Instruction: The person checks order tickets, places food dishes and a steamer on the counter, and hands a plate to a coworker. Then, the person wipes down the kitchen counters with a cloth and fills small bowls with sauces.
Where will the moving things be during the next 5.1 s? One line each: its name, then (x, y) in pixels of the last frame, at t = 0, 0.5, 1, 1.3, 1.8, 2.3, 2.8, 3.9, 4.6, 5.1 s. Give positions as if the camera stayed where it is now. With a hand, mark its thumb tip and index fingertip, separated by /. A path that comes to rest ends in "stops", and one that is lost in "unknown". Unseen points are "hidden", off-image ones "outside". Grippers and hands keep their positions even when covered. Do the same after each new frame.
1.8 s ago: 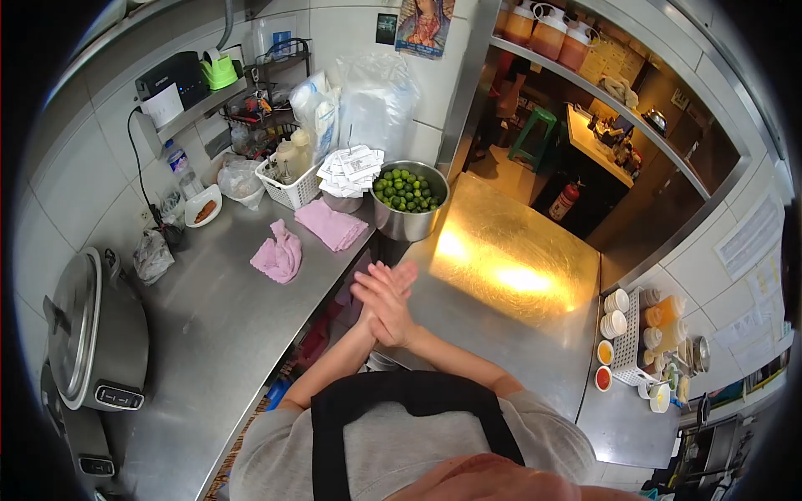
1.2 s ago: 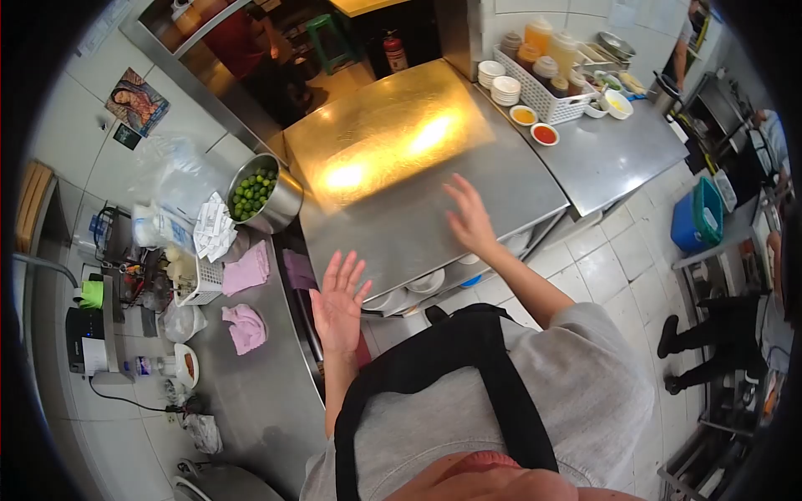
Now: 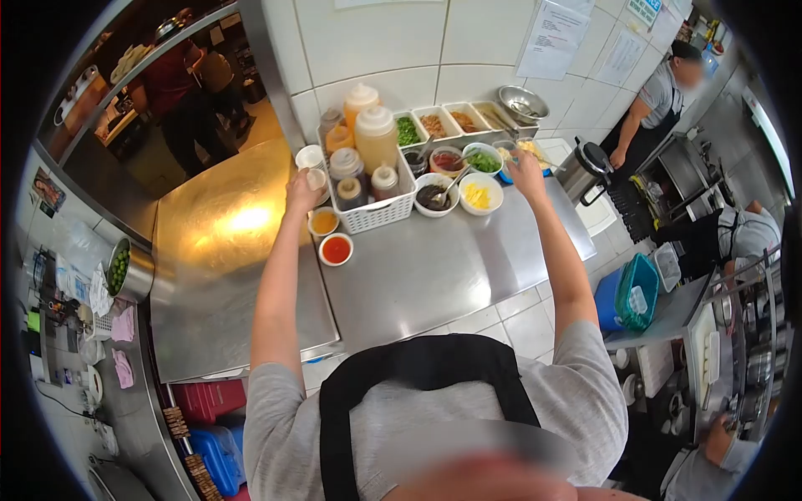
small white sauce bowl: (313, 182) (285, 183) (397, 180) (474, 165) (471, 131) (406, 264) (293, 278) hidden (292, 276) (292, 276)
metal tongs: (500, 121) (497, 114) (499, 111) (515, 96) (493, 127) (494, 116) hidden hidden hidden hidden
translucent squeeze bottle with brown sauce: hidden hidden hidden hidden hidden hidden hidden (86, 306) (82, 340) (248, 313)
left hand: (323, 188)/(307, 167) (305, 189)/(273, 164) (415, 199)/(387, 150) (483, 179)/(463, 134) (484, 146)/(455, 104) (416, 279)/(395, 240) (306, 287)/(272, 267) (87, 305)/(79, 309) (83, 339)/(73, 332) (195, 347)/(185, 323)
right hand: (507, 162)/(511, 152) (511, 126)/(511, 122) (510, 117)/(511, 118) (527, 102)/(528, 101) (516, 132)/(515, 125) (498, 128)/(509, 113) (411, 167)/(416, 139) (217, 288)/(210, 263) (148, 332)/(137, 310) (259, 334)/(262, 295)

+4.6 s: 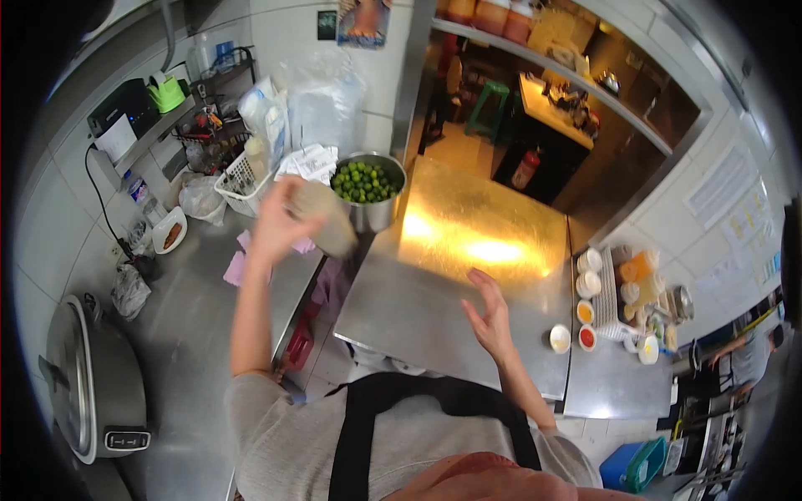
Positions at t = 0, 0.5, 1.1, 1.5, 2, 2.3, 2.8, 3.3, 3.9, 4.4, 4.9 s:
small white sauce bowl: (559, 338) (559, 338) (559, 338) (559, 338) (559, 338) (559, 338) (559, 338) (559, 338) (559, 338) (564, 341) (570, 307)
small white sauce bowl: (589, 284) (589, 284) (589, 284) (589, 284) (589, 284) (589, 284) (589, 284) (589, 284) (588, 282) (597, 321) (568, 336)
translucent squeeze bottle with brown sauce: (321, 217) (563, 354) (588, 369) (597, 362) (594, 368) (572, 373) (327, 238) (244, 160) (304, 183) hidden hidden
left hand: (322, 218)/(306, 189) (471, 346)/(474, 317) (455, 352)/(459, 335) (455, 353)/(460, 337) (455, 354)/(460, 338) (459, 353)/(463, 337) (349, 242)/(322, 214) (255, 154)/(228, 151) (353, 187)/(329, 166) (558, 352)/(576, 324) (563, 318)/(579, 294)
right hand: (464, 306)/(472, 277) (546, 371)/(577, 348) (580, 377)/(590, 357) (593, 361)/(594, 352) (586, 372)/(592, 354) (565, 374)/(578, 358) (441, 345)/(463, 297) (534, 383)/(555, 366) (592, 292)/(593, 286) (602, 336)/(603, 333) (574, 355)/(576, 343)

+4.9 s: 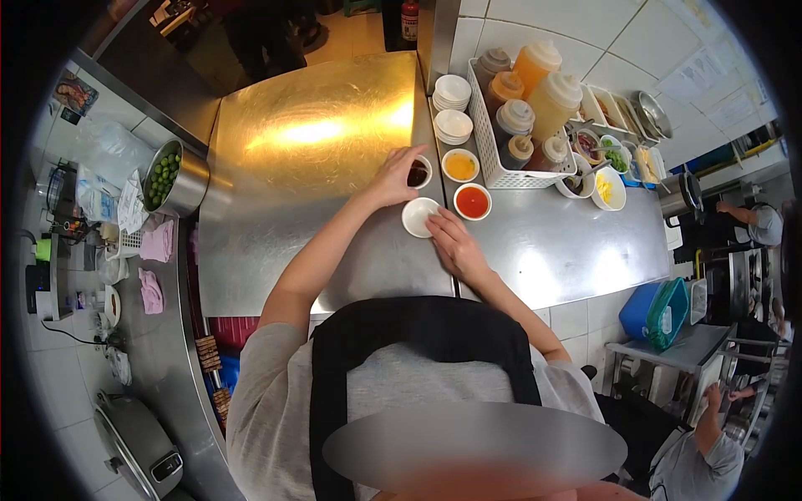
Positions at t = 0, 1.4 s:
small white sauce bowl: (416, 172) (392, 151)
small white sauce bowl: (421, 217) (402, 222)
large dark squeeze bottle: (514, 121) (561, 212)
left hand: (414, 190)/(426, 147) (404, 243)/(394, 181)
right hand: (442, 241)/(432, 225) (575, 194)/(630, 182)

